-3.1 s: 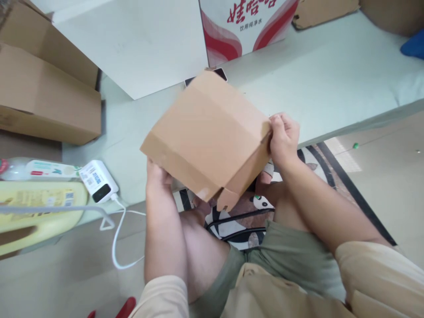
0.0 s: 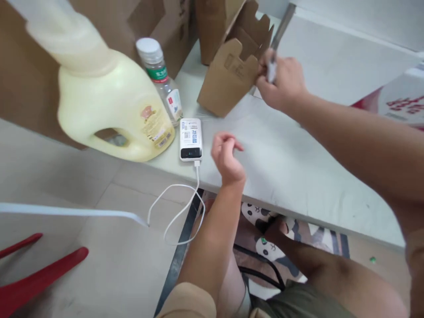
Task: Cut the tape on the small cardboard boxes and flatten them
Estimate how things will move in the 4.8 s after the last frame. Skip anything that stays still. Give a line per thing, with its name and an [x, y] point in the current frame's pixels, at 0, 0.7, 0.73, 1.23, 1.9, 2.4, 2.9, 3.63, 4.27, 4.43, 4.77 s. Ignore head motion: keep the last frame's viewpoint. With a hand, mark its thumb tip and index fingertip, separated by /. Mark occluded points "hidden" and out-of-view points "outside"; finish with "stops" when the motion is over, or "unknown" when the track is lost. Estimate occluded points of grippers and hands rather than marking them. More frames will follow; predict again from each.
small brown cardboard box: [232, 69] [391, 199] [370, 195] [371, 202] [361, 156] [383, 183] [365, 179] [374, 180] [375, 181] [378, 185] [379, 188]
white utility knife: [276, 51] outside outside outside outside outside outside outside outside outside outside
left hand: [229, 134]/[234, 140] [358, 175]/[336, 155] [358, 175]/[338, 159] [336, 172]/[331, 157] [310, 153]/[300, 167] [338, 180]/[323, 162] [342, 187]/[344, 173] [362, 197]/[360, 178] [366, 197]/[358, 179] [368, 202]/[361, 183] [368, 203]/[361, 185]

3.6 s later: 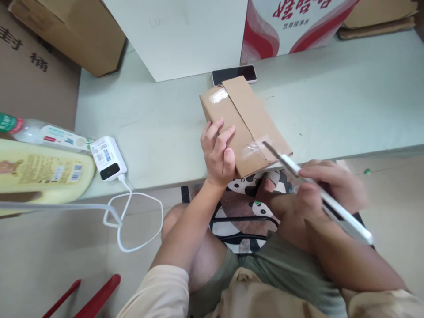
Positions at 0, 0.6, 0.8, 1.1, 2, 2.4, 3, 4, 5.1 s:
small brown cardboard box: [244, 126] [247, 126] [253, 128] [257, 130] [237, 137] [218, 128] [227, 125] [238, 143] [240, 155]
white utility knife: [318, 193] [289, 187] [300, 196] [312, 208] [323, 140] [289, 141] [284, 140] [316, 141] [322, 138]
left hand: [228, 152]/[235, 130] [231, 150]/[237, 130] [234, 153]/[241, 133] [238, 154]/[244, 134] [229, 154]/[235, 135] [180, 135]/[193, 136] [195, 137]/[192, 131] unknown
right hand: [293, 183]/[289, 173] [270, 176]/[267, 178] [277, 181]/[275, 188] [285, 188]/[284, 196] [319, 139]/[318, 127] [277, 141]/[280, 134] [258, 157]/[280, 139] [299, 137]/[303, 139] [306, 134]/[311, 136]

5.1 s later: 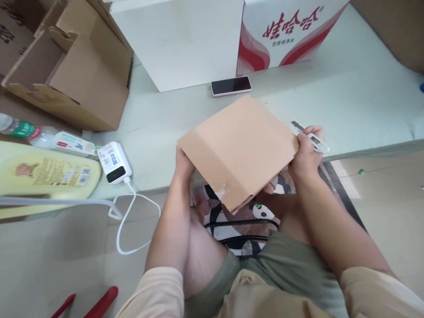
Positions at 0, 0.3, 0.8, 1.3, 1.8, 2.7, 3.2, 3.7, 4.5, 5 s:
small brown cardboard box: [238, 152] [237, 148] [219, 122] [249, 125] [247, 113] [339, 116] outside [349, 25] stops
small brown cardboard box: [70, 81] [70, 81] [70, 81] [70, 81] [70, 81] [70, 81] [70, 81] [70, 81] [82, 93] [142, 97]
white utility knife: [311, 138] [312, 138] [296, 137] [309, 135] [314, 143] outside outside [291, 64] [83, 105] [157, 97]
left hand: [203, 143]/[198, 144] [198, 140]/[200, 140] [190, 137]/[181, 122] [213, 152]/[226, 142] [208, 141]/[189, 122] [202, 129]/[208, 137] [206, 138]/[210, 143] [203, 142]/[208, 149] [162, 141]/[166, 149] [114, 155]/[127, 157]
right hand: [297, 135]/[302, 136] [302, 131]/[301, 136] [278, 139]/[288, 134] [304, 127]/[303, 130] [286, 141]/[294, 132] [375, 148]/[377, 149] outside unknown

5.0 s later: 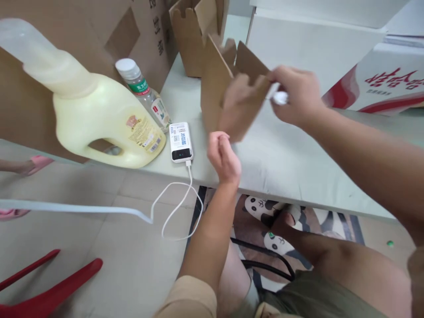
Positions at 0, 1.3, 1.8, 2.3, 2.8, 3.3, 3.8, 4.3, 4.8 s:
small brown cardboard box: [233, 90] [317, 163] [323, 166] [302, 141] [314, 132] [313, 156] [317, 158] [319, 162] [321, 163]
white utility knife: [280, 97] hidden outside [373, 198] [406, 211] [402, 217] [423, 223] outside outside
left hand: [220, 134]/[228, 141] [326, 151]/[315, 140] [329, 153]/[319, 136] [280, 131]/[273, 124] [313, 158]/[297, 151] [300, 156]/[288, 163] [325, 156]/[331, 149] [331, 162]/[340, 153] [337, 169]/[345, 154]

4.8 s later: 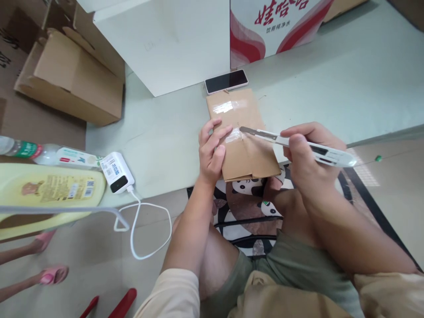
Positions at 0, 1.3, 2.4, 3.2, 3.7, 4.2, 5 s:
small brown cardboard box: [242, 135] [259, 144] [260, 143] [253, 142] [239, 139] [233, 135] [217, 125]
white utility knife: [298, 146] [295, 133] [297, 145] [291, 150] [305, 130] [276, 118] [288, 123]
left hand: [222, 148]/[231, 128] [237, 154]/[248, 136] [236, 153]/[249, 136] [224, 158]/[237, 131] [207, 154]/[221, 136] unknown
right hand: [290, 134]/[279, 140] [288, 132]/[282, 124] [287, 146]/[280, 139] [284, 156]/[277, 143] [295, 149]/[300, 130] [266, 133]/[267, 120] [271, 136]/[279, 126]

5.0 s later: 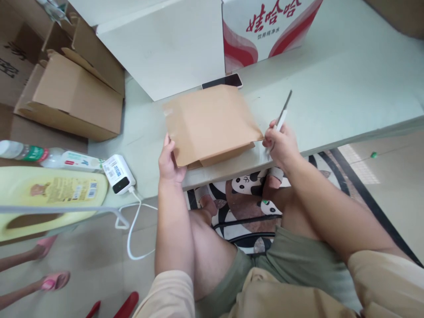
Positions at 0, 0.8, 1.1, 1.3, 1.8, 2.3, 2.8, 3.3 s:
small brown cardboard box: [212, 126] [215, 123] [214, 122] [213, 123] [226, 129] [227, 142] [220, 127] [231, 120]
white utility knife: [280, 122] [266, 140] [265, 134] [269, 132] [294, 122] [300, 123] [305, 116] [278, 130]
left hand: [176, 140]/[179, 132] [182, 137]/[182, 131] [176, 135]/[176, 134] [174, 137]/[176, 142] [193, 145]/[183, 134] [194, 145]/[191, 143] [180, 135]/[170, 127] [197, 147]/[201, 136]
right hand: [264, 135]/[271, 125] [248, 147]/[253, 147] [248, 143]/[251, 137] [253, 135]/[257, 138] [276, 122]/[279, 132] [284, 123]/[286, 129] [285, 116]/[282, 118] [265, 126]/[263, 130]

